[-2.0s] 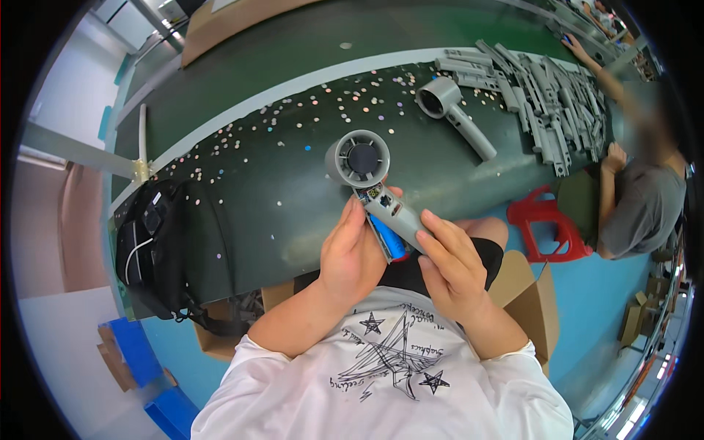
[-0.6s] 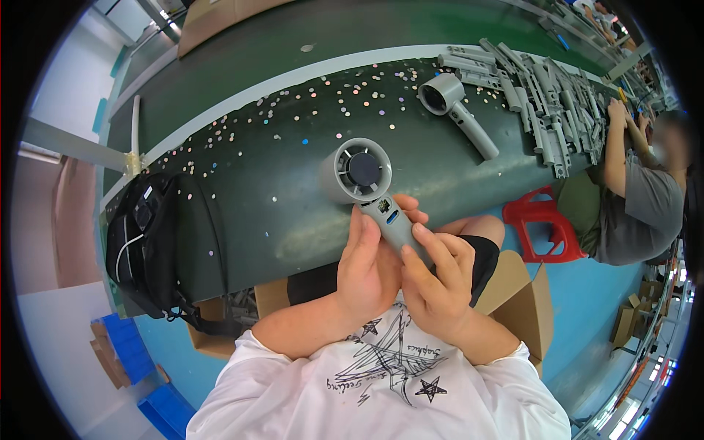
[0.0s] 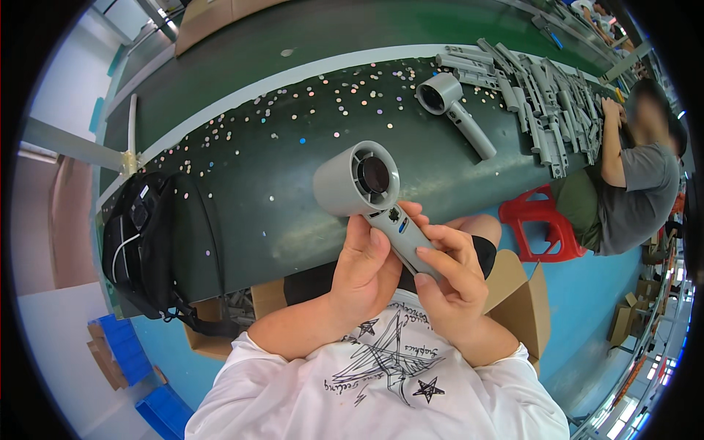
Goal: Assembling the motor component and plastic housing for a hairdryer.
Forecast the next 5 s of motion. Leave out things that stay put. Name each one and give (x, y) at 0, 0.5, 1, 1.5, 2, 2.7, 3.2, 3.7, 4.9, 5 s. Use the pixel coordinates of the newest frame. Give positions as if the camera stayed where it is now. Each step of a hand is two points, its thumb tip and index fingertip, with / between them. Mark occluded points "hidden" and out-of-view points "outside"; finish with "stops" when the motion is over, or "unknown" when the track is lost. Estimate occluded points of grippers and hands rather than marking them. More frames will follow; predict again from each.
grey hairdryer body with motor and blue battery: (380, 206) (380, 212) (378, 219) (378, 250) (375, 235) outside outside outside hidden hidden
grey plastic handle cover: (408, 239) (404, 241) (402, 253) (413, 275) (410, 258) hidden hidden hidden hidden hidden
grey hairdryer body with motor and blue battery: hidden hidden hidden hidden hidden outside (532, 30) (436, 57) (361, 202) (363, 205)
left hand: (373, 233)/(389, 196) (370, 227)/(399, 192) (391, 250)/(379, 189) (406, 291)/(341, 201) (403, 265)/(331, 184) (383, 108)/(384, 120) (364, 110)/(370, 126) (408, 101)/(421, 96) (335, 204)/(372, 194) (340, 207)/(375, 197)
right hand: (418, 278)/(417, 252) (409, 281)/(405, 263) (405, 289)/(408, 245) (416, 298)/(434, 262) (405, 276)/(428, 243) outside (527, 29)/(530, 29) (448, 97)/(463, 53) (501, 109)/(506, 103) (503, 121)/(504, 113)

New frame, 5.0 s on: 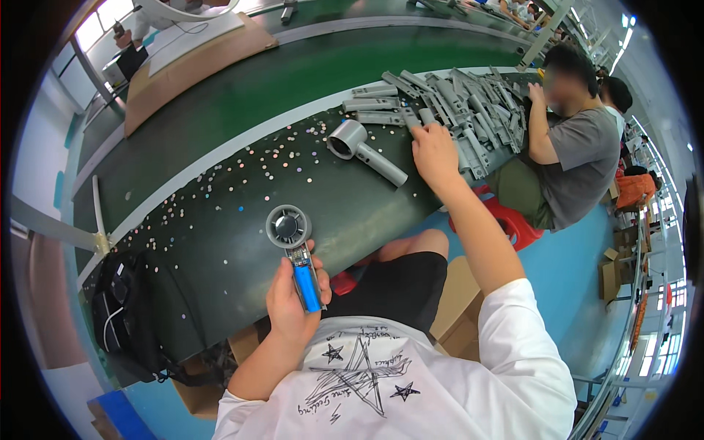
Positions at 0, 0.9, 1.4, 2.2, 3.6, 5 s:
grey hairdryer body with motor and blue battery: (296, 253) (312, 237) (320, 234) (317, 277) (320, 262) (317, 262)
grey plastic handle cover: (414, 122) (341, 259) (335, 260) (354, 291) (357, 274) (347, 277)
left hand: (281, 258)/(309, 243) (300, 248)/(319, 225) (307, 253)/(320, 225) (353, 304)/(272, 234) (351, 278)/(285, 226) (348, 286)/(291, 226)
right hand: (418, 143)/(417, 135) (362, 293)/(354, 270) (351, 298)/(345, 275) (366, 314)/(372, 277) (355, 289)/(369, 267) (343, 292)/(350, 259)

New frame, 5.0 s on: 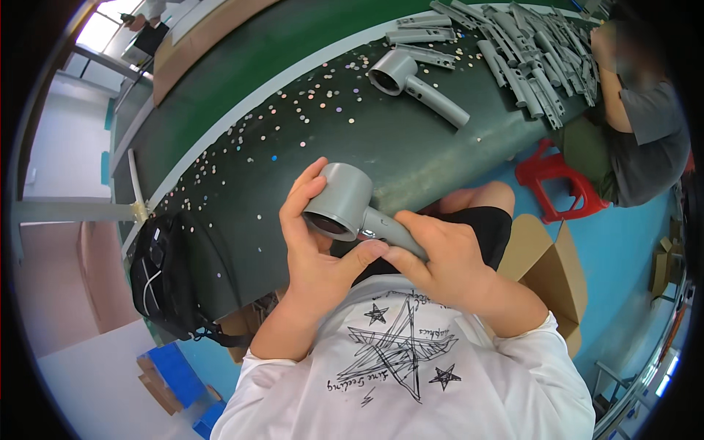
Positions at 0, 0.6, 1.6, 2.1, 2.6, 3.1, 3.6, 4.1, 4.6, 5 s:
grey hairdryer body with motor and blue battery: (361, 216) (368, 206) (400, 199) (396, 198) (376, 179) (368, 218) (275, 15) (213, 3) (213, 3) hidden
grey plastic handle cover: (391, 239) (396, 234) (433, 236) (429, 242) (404, 224) hidden hidden hidden hidden hidden
grey hairdryer with closed handle: (412, 85) (412, 85) (412, 85) (412, 85) (412, 85) (412, 85) (412, 85) (412, 85) (408, 173) (415, 223)
left hand: (390, 251)/(320, 177) (384, 218)/(331, 176) (402, 244)/(353, 147) (401, 233)/(351, 137) (375, 189)/(336, 123) (393, 302)/(394, 222) (359, 109)/(358, 120) (352, 101)/(352, 118) (408, 189)/(411, 167) (419, 249)/(389, 182)
right hand: (386, 255)/(397, 216) (389, 246)/(398, 210) (448, 221)/(398, 223) (444, 224)/(391, 222) (416, 204)/(369, 214) (359, 202)/(333, 172) (267, 26)/(277, 23) (406, 47)/(409, 36) (429, 202)/(403, 176) (448, 255)/(405, 245)

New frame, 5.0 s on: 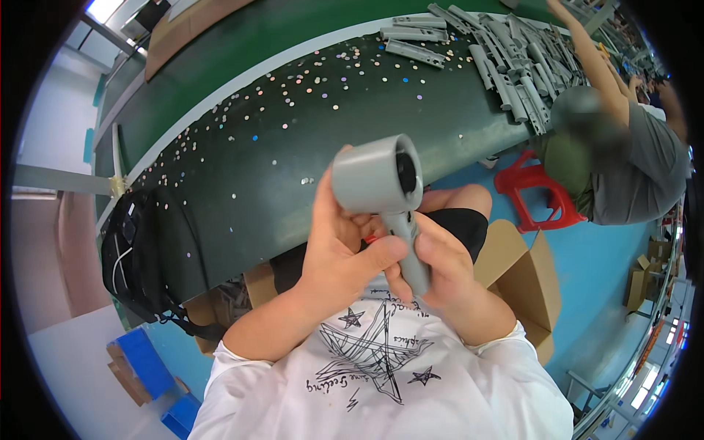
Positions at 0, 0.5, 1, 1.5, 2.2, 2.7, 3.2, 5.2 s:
grey hairdryer with closed handle: (391, 205) (355, 215) (330, 211) (335, 230) (331, 232) (352, 236) (355, 264) (345, 243)
left hand: (394, 230)/(367, 166) (273, 179)/(319, 143) (245, 184)/(290, 138) (256, 245)/(282, 177) (256, 232)/(281, 191) (375, 279)/(315, 197) (359, 308)/(325, 217) (326, 227)/(342, 182)
right hand: (423, 241)/(379, 230) (371, 246)/(367, 260) (365, 265)/(374, 228) (363, 272)/(385, 238) (366, 278)/(379, 244) (368, 262)/(379, 245) (367, 275)/(376, 308) (366, 276)/(344, 271)

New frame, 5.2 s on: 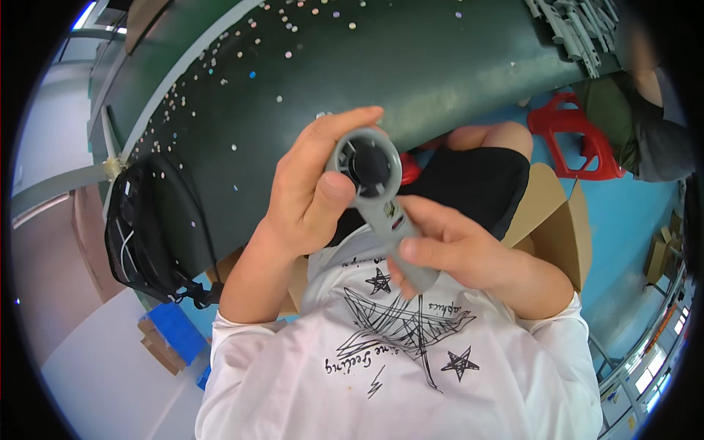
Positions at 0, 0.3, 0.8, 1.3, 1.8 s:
grey hairdryer with closed handle: (380, 199) (402, 196) (344, 105) (364, 157) outside
left hand: (353, 180)/(369, 117) (446, 281)/(453, 156) (300, 87)/(335, 67) (404, 220)/(306, 60) (301, 11)/(309, 7)
right hand: (406, 239)/(377, 230) (347, 177)/(326, 122) (351, 126)/(331, 94) (394, 230)/(394, 166) (380, 44)/(381, 31)

